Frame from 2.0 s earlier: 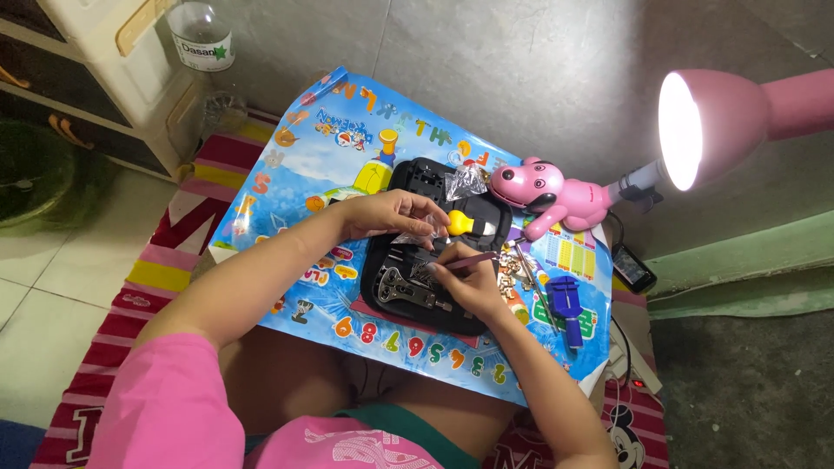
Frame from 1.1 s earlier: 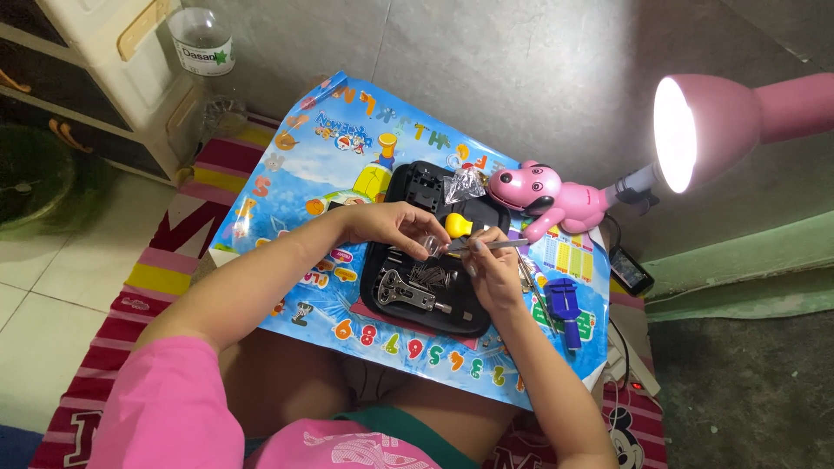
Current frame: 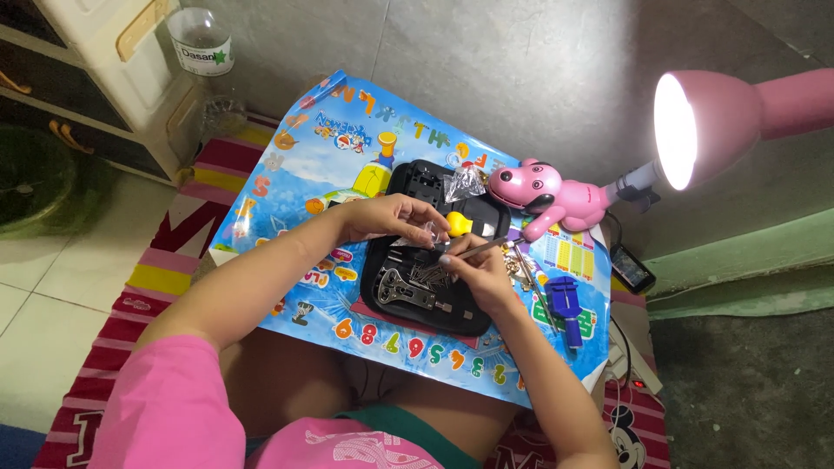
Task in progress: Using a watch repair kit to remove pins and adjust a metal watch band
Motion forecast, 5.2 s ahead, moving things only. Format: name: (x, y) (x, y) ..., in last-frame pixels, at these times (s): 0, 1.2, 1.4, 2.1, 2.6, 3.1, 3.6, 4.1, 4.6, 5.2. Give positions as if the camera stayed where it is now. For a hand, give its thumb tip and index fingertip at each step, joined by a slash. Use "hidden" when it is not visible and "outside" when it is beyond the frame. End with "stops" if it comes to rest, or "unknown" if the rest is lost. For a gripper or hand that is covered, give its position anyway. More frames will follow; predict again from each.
metal tweezers: (472, 251) (472, 250) (486, 245) (457, 265) (463, 260) (476, 252) (484, 244) (487, 247) (461, 260) (485, 247)
left hand: (429, 242)/(448, 228) (425, 259)/(446, 238) (427, 255)/(448, 236) (430, 246)/(450, 230) (430, 246)/(448, 229) (431, 247)/(449, 231) (427, 256)/(449, 237) (429, 251)/(450, 233) stops
right hand: (440, 257)/(448, 258) (452, 248)/(460, 249) (471, 239)/(474, 243) (428, 273)/(432, 272) (435, 265)/(440, 268) (453, 251)/(458, 258) (474, 238)/(478, 243) (470, 240)/(474, 247) (433, 264)/(437, 263) (469, 243)/(473, 250)

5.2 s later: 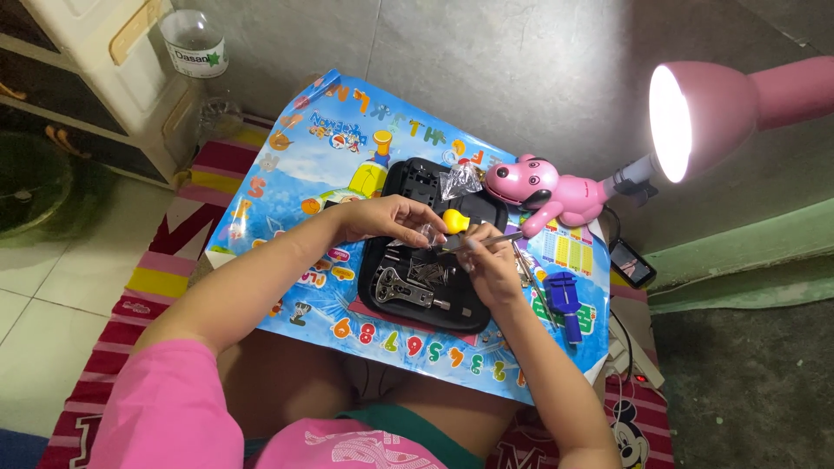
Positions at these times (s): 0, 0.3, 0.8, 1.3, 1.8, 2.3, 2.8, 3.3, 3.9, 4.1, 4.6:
metal tweezers: (482, 244) (482, 240) (485, 238) (479, 240) (471, 258) (488, 242) (484, 242) (486, 244) (473, 247) (494, 235) (461, 255)
left hand: (427, 246)/(447, 230) (425, 252)/(446, 233) (415, 271)/(446, 242) (426, 235)/(447, 218) (421, 257)/(446, 232) (424, 266)/(450, 244) (426, 257)/(449, 239) (426, 257)/(448, 242) (426, 261)/(452, 236) (428, 252)/(452, 231) (428, 244)/(449, 227)
right hand: (466, 240)/(470, 247) (467, 235)/(473, 242) (468, 232)/(470, 236) (463, 239)/(467, 243) (443, 263)/(447, 266) (476, 235)/(481, 241) (469, 233)/(474, 240) (469, 236)/(475, 242) (449, 244)/(451, 245) (490, 225)/(485, 234) (439, 256)/(439, 261)

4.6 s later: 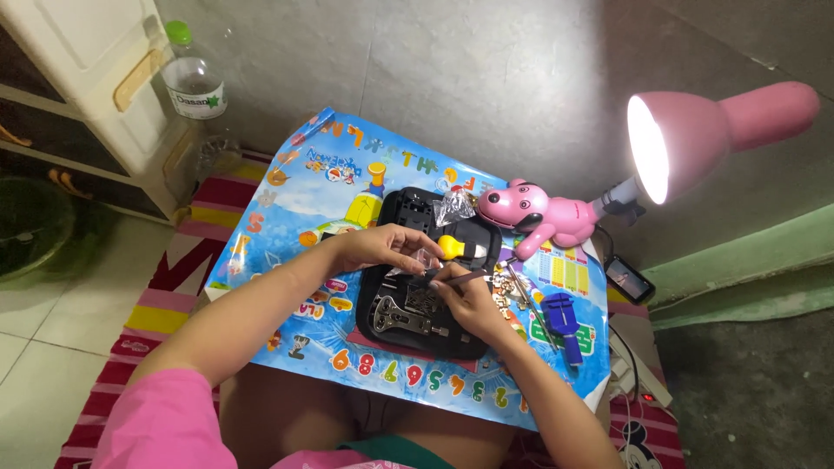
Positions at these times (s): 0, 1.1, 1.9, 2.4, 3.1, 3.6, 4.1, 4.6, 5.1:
metal tweezers: (455, 280) (467, 275) (455, 275) (481, 262) (467, 273) (477, 266) (459, 276) (461, 279) (457, 285)
small clear plastic bag: (417, 262) (419, 268) (413, 260) (419, 265) (423, 279) (409, 255) stops
left hand: (421, 271)/(441, 253) (424, 289)/(440, 273) (422, 267)/(439, 252) (424, 283)/(442, 264) (417, 300)/(441, 271) (424, 263)/(440, 251) (426, 271)/(413, 261) (422, 265)/(412, 244) (423, 278)/(421, 259)
right hand: (433, 282)/(433, 287) (442, 274)/(442, 274) (430, 278)/(434, 281) (472, 255)/(472, 264) (442, 273)/(442, 268) (458, 259)/(459, 263) (429, 275)/(433, 276) (431, 277)/(433, 282) (427, 286)/(430, 288)

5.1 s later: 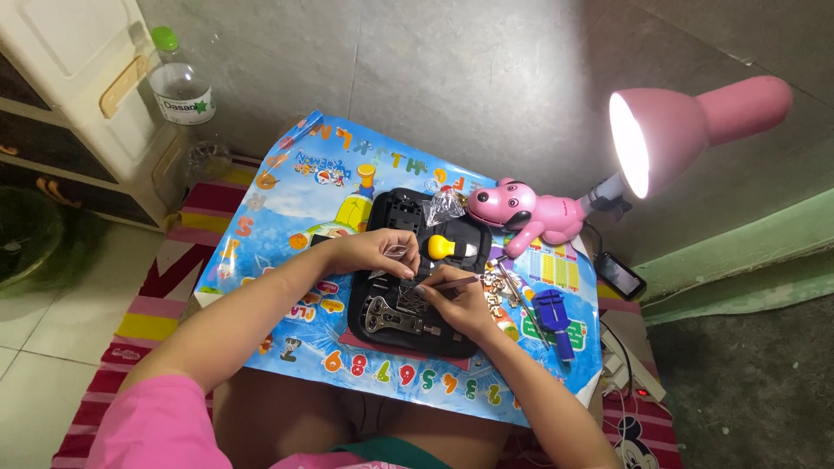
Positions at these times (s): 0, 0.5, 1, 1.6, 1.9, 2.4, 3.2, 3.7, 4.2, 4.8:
metal tweezers: (447, 285) (450, 278) (464, 269) (458, 277) (464, 273) (458, 276) (446, 287) (448, 282) (442, 292) (468, 266)
left hand: (413, 279)/(411, 260) (415, 281)/(415, 265) (416, 279)/(416, 265) (417, 277)/(415, 264) (417, 282)/(416, 269) stops
right hand: (418, 287)/(420, 288) (424, 278)/(426, 282) (442, 264)/(443, 270) (435, 274)/(438, 277) (444, 270)/(445, 271) (439, 269)/(439, 266) (419, 290)/(424, 295) (423, 287)/(423, 286) (418, 293)/(417, 290) (449, 265)/(450, 265)

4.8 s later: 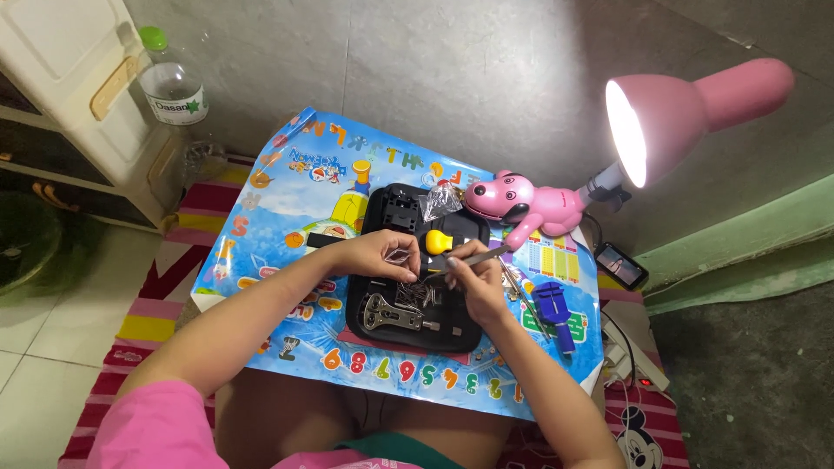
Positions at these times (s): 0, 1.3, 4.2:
metal tweezers: (469, 261) (459, 262) (453, 235)
left hand: (417, 282)/(417, 270) (415, 284)/(417, 271) (375, 227)/(375, 223)
right hand: (449, 259)/(450, 259) (446, 258)/(441, 256) (443, 228)/(431, 232)

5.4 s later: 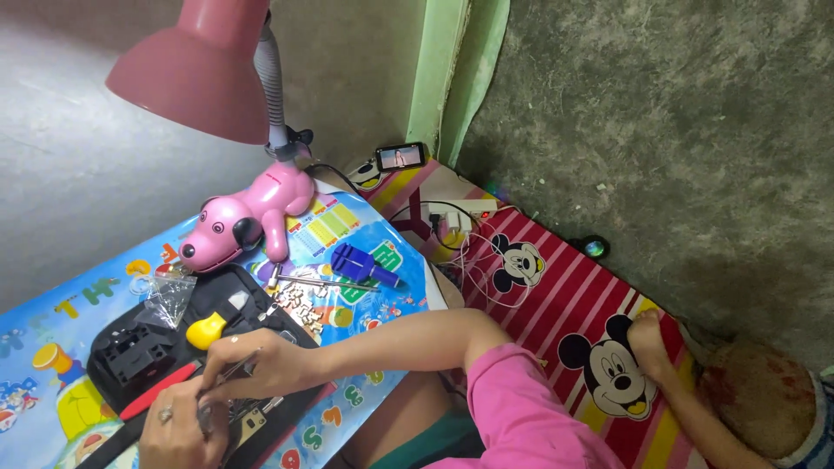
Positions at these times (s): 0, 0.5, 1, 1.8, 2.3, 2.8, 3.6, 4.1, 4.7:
metal tweezers: (224, 374) (227, 350) (221, 356) (230, 365) (224, 366) (228, 350) (233, 340) (229, 345) (235, 318)
small clear plastic bag: hidden hidden hidden (168, 394) (171, 397) (175, 387) (183, 396) (184, 390) (183, 369)
left hand: (217, 395)/(205, 380) (205, 397)/(181, 358) (175, 392)/(168, 373) (177, 405)/(175, 390) (182, 409)/(177, 388) (185, 394)/(189, 370) (214, 401)/(220, 389) (202, 396)/(224, 390) (195, 397)/(125, 360)
right hand: (210, 401)/(207, 389) (213, 364)/(203, 360) (213, 369)/(200, 364) (217, 390)/(216, 374) (214, 391)/(210, 376) (219, 364)/(217, 356) (220, 356)/(212, 349) (217, 365)/(201, 356) (223, 331)/(216, 325)

